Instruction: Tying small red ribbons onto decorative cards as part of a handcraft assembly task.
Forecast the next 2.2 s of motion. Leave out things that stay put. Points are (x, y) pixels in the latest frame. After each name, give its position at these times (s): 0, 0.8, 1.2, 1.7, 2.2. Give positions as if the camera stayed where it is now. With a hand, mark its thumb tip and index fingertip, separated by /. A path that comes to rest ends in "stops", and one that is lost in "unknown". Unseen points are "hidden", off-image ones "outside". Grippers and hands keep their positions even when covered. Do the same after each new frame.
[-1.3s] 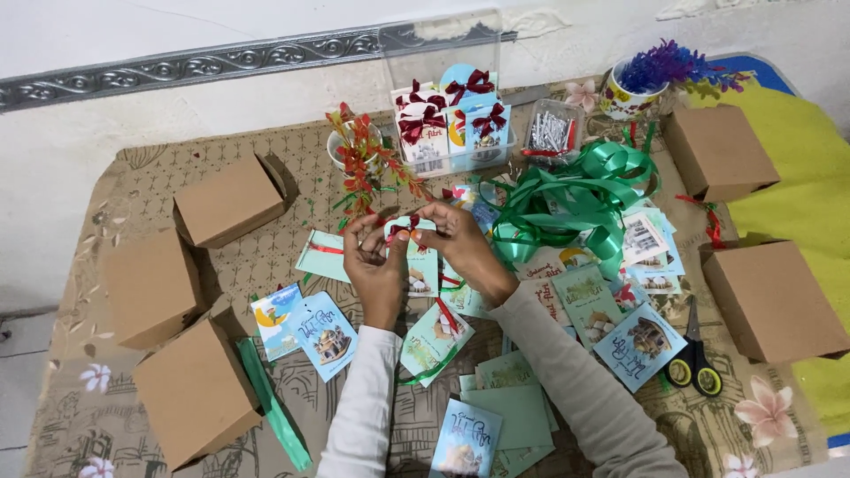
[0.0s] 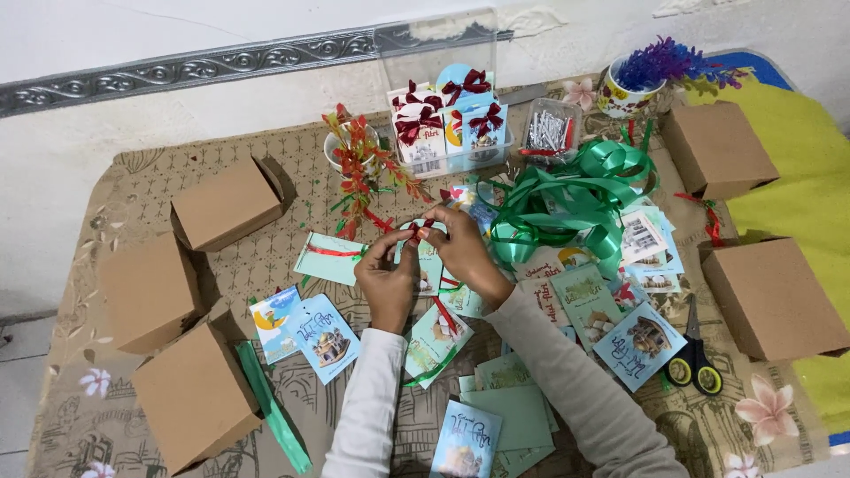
mint green card with dark red bow: (421, 262) (410, 243) (436, 186) (437, 136) (431, 144)
left hand: (412, 243)/(411, 232) (390, 233)/(376, 222) (386, 242)/(370, 229) (386, 247)/(375, 231) (387, 249)/(377, 235)
right hand: (419, 225)/(421, 218) (426, 233)/(428, 228) (457, 186)/(457, 189) (465, 126)/(460, 133) (459, 143)/(455, 140)

